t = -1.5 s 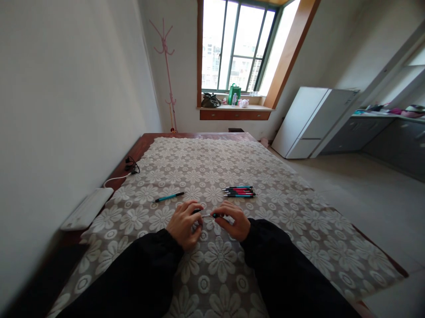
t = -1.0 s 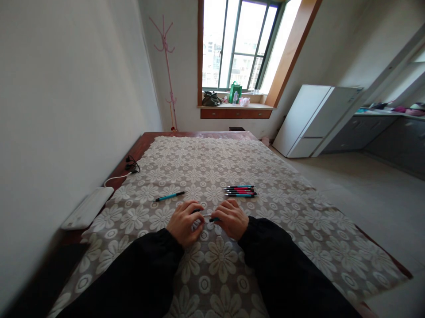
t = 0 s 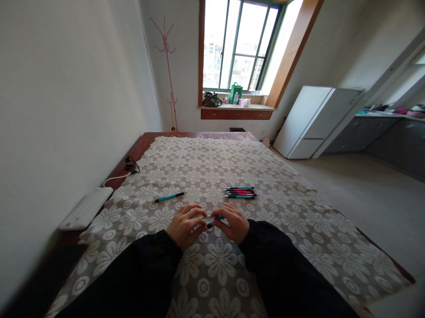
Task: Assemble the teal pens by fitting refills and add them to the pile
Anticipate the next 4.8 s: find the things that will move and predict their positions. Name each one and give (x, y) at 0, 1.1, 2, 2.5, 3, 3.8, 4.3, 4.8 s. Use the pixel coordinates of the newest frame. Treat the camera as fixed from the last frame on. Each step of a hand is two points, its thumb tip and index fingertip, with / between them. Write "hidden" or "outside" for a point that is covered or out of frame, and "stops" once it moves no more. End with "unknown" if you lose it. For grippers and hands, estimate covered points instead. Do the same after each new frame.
teal pen barrel: (214, 222) (209, 212) (201, 211) (206, 214) (209, 216) (206, 218) (208, 218) (198, 208)
thin white pen refill: (209, 217) (209, 217) (207, 217) (226, 203) (226, 206) (216, 214) hidden hidden
left hand: (206, 226)/(206, 226) (199, 212)/(201, 211) (197, 212)/(199, 210) (200, 217)/(205, 213) (202, 221)/(209, 217) (204, 222)/(207, 217) (202, 222)/(207, 218) (196, 214)/(200, 207)
right hand: (211, 222)/(211, 219) (217, 213)/(215, 209) (216, 215)/(215, 216) (228, 201)/(229, 202) (219, 212)/(220, 210) (217, 215)/(215, 214) (211, 222)/(207, 211) (213, 226)/(208, 218)

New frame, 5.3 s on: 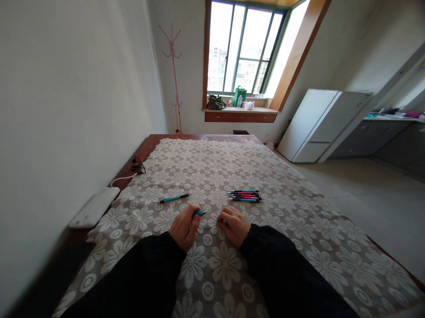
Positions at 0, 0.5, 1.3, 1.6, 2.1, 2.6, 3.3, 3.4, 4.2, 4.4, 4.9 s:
teal pen barrel: (199, 213) (205, 216) (205, 219) (202, 216) (207, 217) (195, 209) (202, 217) (202, 218) (204, 221) (206, 222) (210, 224)
left hand: (198, 215)/(201, 214) (205, 219)/(208, 217) (207, 221)/(209, 219) (202, 218)/(205, 213) (204, 220)/(207, 221) (198, 209)/(191, 205) (205, 218)/(206, 215) (206, 219)/(206, 216) (207, 221)/(207, 219) (207, 223)/(208, 220) (208, 225)/(213, 222)
right hand: (219, 222)/(218, 224) (222, 215)/(219, 215) (219, 218)/(218, 218) (226, 210)/(226, 210) (216, 219)/(216, 221) (227, 214)/(226, 215) (222, 218)/(218, 218) (221, 217)/(217, 216) (217, 221)/(218, 221) (215, 224)/(218, 222) (212, 229)/(217, 226)

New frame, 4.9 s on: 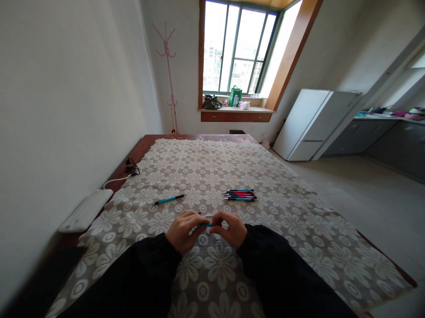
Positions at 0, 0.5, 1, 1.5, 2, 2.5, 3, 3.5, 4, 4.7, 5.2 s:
teal pen barrel: (206, 224) (195, 213) (199, 215) (198, 218) (199, 219) (198, 220) (196, 220) (195, 221) (197, 221) hidden hidden
left hand: (204, 225)/(209, 222) (195, 215)/(199, 212) (200, 219)/(205, 215) (200, 220)/(204, 218) (201, 221)/(205, 219) (200, 217)/(202, 217) (200, 218)/(201, 217) (200, 218)/(200, 219) (201, 220)/(203, 220) (206, 226)/(209, 222) (207, 227)/(206, 232)
right hand: (208, 229)/(213, 226) (206, 233)/(203, 227) (220, 215)/(219, 216) (216, 219)/(215, 215) (213, 218)/(213, 220) (227, 208)/(223, 211) (221, 216)/(221, 218) (219, 216)/(220, 219) (217, 218)/(218, 220) (211, 225)/(212, 227) (209, 228)/(206, 218)

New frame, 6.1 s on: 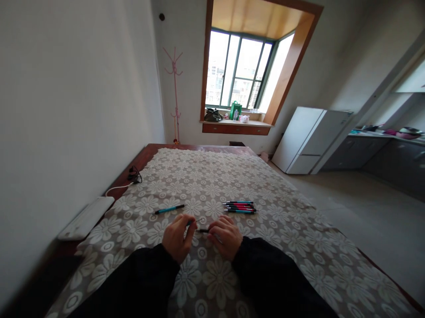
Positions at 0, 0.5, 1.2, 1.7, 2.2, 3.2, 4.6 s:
teal pen barrel: (189, 223) (192, 225) (198, 228) (200, 229) (201, 231) (204, 233) (207, 230)
black pen grip tip: (204, 231) (219, 221) (220, 220) (219, 222) (214, 226) (213, 233) (215, 231)
left hand: (194, 224)/(195, 226) (197, 225)/(198, 228) (194, 235)/(204, 228) (194, 237)/(208, 228) (197, 236)/(209, 219) (199, 234)/(207, 230) (201, 230)/(203, 233)
right hand: (207, 237)/(208, 237) (219, 224)/(214, 223) (220, 222)/(218, 220) (219, 223)/(217, 221) (215, 227)/(214, 223) (217, 228)/(216, 233) (218, 225)/(226, 237)

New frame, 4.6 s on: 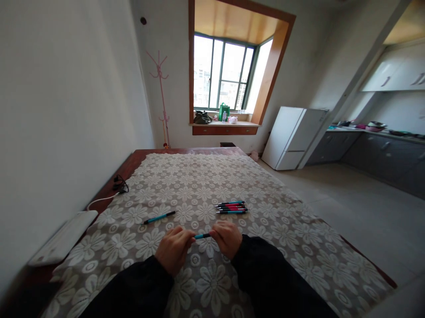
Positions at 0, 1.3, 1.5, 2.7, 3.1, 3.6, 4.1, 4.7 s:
teal pen barrel: (199, 236) (195, 231) (197, 244) (233, 212) (237, 215) stops
black pen grip tip: (207, 235) (209, 231) (212, 227) (223, 212) (226, 216) stops
teal pen with black grip: (160, 217) (160, 217) (160, 217) (165, 218) (171, 221) (176, 226) (191, 233) (202, 233)
left hand: (192, 237)/(195, 239) (189, 235)/(188, 231) (194, 244)/(194, 241) (163, 221)/(169, 214) (171, 221)/(175, 219) (180, 226)/(182, 221) (189, 229)/(186, 225) (191, 235)/(191, 236)
right hand: (209, 229)/(218, 240) (210, 227)/(208, 225) (200, 250)/(197, 235) (241, 216)/(236, 215) (243, 215)/(238, 214) (241, 215)/(240, 214) (211, 233)/(211, 231) (211, 231)/(214, 239)

